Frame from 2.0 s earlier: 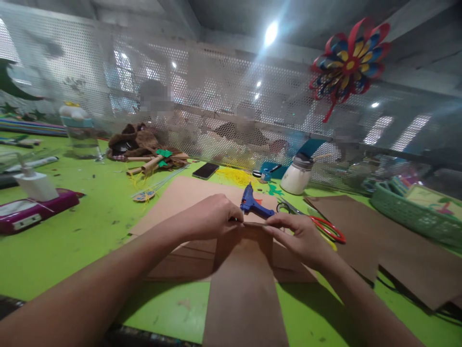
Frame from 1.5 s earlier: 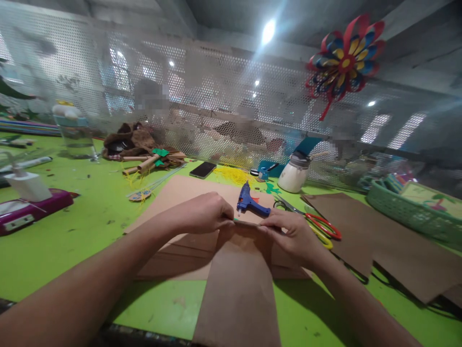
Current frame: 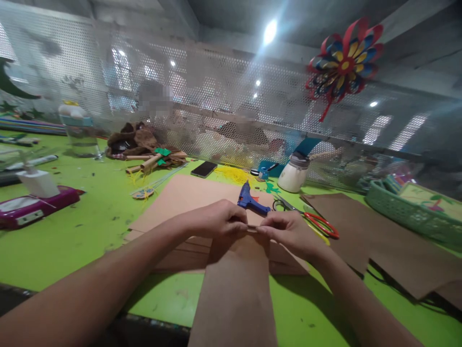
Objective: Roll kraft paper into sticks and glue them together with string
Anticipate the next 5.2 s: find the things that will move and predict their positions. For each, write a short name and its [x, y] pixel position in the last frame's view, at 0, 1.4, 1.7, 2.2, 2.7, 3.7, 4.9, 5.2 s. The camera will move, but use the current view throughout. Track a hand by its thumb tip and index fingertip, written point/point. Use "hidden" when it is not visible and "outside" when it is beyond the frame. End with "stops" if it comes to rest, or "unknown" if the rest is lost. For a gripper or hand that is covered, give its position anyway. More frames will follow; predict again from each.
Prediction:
brown kraft paper strip: [237, 289] [214, 287] [250, 295] [237, 292] [238, 294] [244, 292] [237, 284] [230, 284]
left hand: [244, 229]/[244, 234] [250, 231]/[254, 232] [255, 227]/[250, 232] [237, 226]/[238, 228] [236, 227]/[238, 231] [250, 227]/[243, 236] [240, 228]/[244, 229] [240, 229]/[243, 230]
right hand: [260, 231]/[261, 237] [267, 236]/[263, 238] [260, 238]/[255, 242] [261, 234]/[255, 236] [260, 236]/[246, 230] [254, 231]/[244, 227] [259, 226]/[255, 231] [256, 230]/[249, 233]

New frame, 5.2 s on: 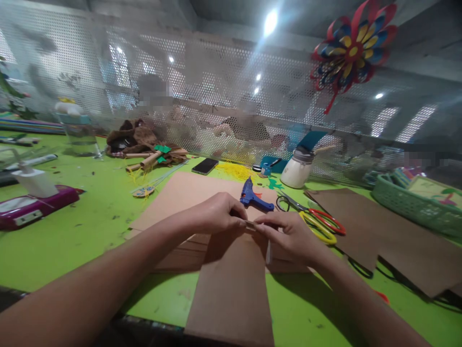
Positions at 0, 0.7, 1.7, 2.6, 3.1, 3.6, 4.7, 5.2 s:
brown kraft paper strip: [233, 283] [237, 279] [239, 280] [238, 267] [238, 263] [241, 261] [224, 259] [230, 273]
left hand: [243, 226]/[246, 227] [232, 222]/[234, 227] [233, 223]/[231, 230] [236, 209]/[224, 216] [236, 207]/[231, 217] [237, 223]/[228, 231] [253, 220]/[255, 222] [245, 212]/[240, 215]
right hand: [260, 228]/[252, 230] [261, 227]/[258, 234] [256, 228]/[259, 241] [262, 217]/[266, 230] [264, 216]/[267, 229] [258, 222]/[267, 236] [264, 221]/[258, 225] [256, 225]/[257, 235]

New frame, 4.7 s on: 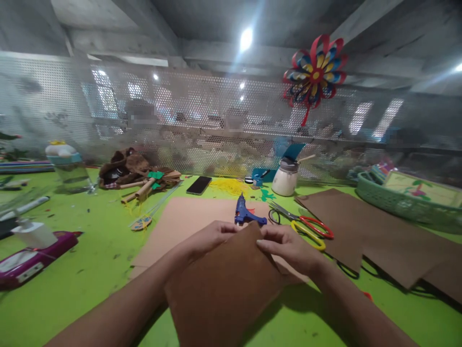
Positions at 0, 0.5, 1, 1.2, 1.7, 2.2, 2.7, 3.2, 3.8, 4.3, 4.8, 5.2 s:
brown kraft paper strip: [225, 287] [233, 298] [242, 303] [241, 299] [243, 295] [246, 284] [247, 280] [249, 277] [247, 284] [245, 283] [242, 282] [241, 281]
left hand: [248, 245]/[251, 244] [241, 235]/[237, 238] [236, 249]/[232, 254] [237, 245]/[230, 250] [241, 241]/[237, 248] [241, 232]/[239, 243] [239, 231]/[238, 239] [240, 227]/[238, 239] [242, 230]/[239, 241] [242, 230]/[240, 237] [241, 231]/[235, 240] [241, 230]/[236, 240]
right hand: [257, 245]/[253, 249] [252, 247]/[254, 255] [254, 248]/[246, 252] [255, 254]/[245, 245] [254, 242]/[253, 247] [255, 232]/[256, 222] [256, 232]/[257, 221] [263, 228]/[260, 224] [266, 233]/[258, 230] [269, 231]/[260, 231] [268, 232]/[261, 235] [267, 228]/[263, 222]

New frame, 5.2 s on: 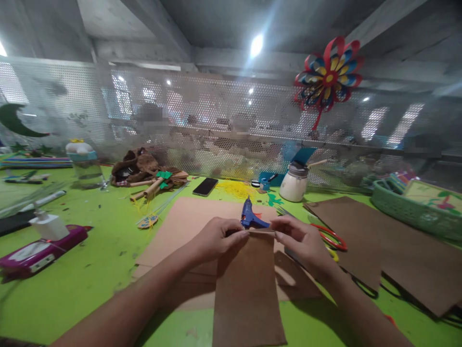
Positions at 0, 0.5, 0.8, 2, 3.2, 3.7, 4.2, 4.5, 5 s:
brown kraft paper strip: [247, 288] [250, 291] [250, 291] [251, 298] [247, 284] [239, 270] [239, 273] [238, 270] [246, 277]
left hand: [247, 234]/[242, 244] [251, 237]/[247, 245] [251, 237]/[247, 246] [252, 244]/[253, 247] [246, 244]/[244, 253] [238, 249]/[239, 257] [242, 250]/[233, 258] [234, 247]/[233, 254] [241, 246]/[242, 253]
right hand: [275, 233]/[271, 226] [265, 239]/[262, 235] [267, 237]/[263, 236] [260, 243]/[257, 246] [255, 241]/[256, 246] [251, 246]/[254, 251] [251, 247]/[255, 254] [254, 243]/[260, 252] [252, 244]/[255, 250]

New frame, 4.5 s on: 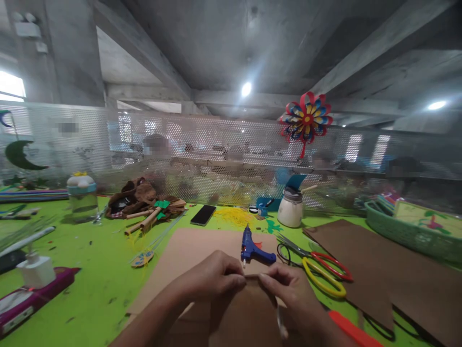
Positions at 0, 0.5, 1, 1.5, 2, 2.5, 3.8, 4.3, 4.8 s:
brown kraft paper strip: [245, 312] [254, 321] [258, 330] [256, 337] outside outside [247, 331] [250, 337] [243, 346]
left hand: [239, 284]/[238, 293] [246, 282]/[248, 290] [243, 273]/[233, 284] [242, 271]/[232, 284] [255, 307]/[253, 313] [252, 266]/[257, 285] [250, 260]/[250, 263] [249, 272]/[247, 271] [250, 279]/[246, 276]
right hand: [260, 278]/[266, 288] [257, 279]/[261, 286] [265, 268]/[263, 277] [276, 260]/[266, 258] [280, 306]/[265, 295] [270, 289]/[263, 292] [271, 270]/[268, 277] [269, 278]/[271, 283] [268, 286]/[271, 291]

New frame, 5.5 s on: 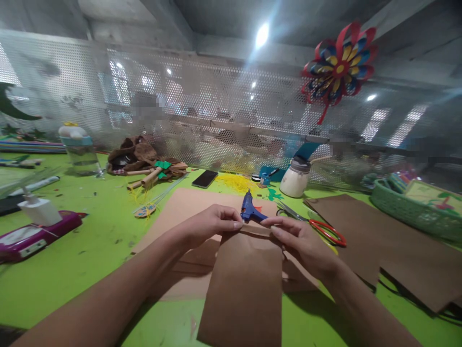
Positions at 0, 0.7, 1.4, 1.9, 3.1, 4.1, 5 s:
brown kraft paper strip: [244, 286] [234, 287] [241, 302] [245, 301] [254, 294] [248, 310] [247, 305]
right hand: [275, 227]/[264, 226] [269, 239]/[262, 244] [260, 248]/[257, 255] [253, 247]/[249, 250] [306, 208]/[314, 215] [246, 248]/[247, 255] [261, 255]/[260, 259]

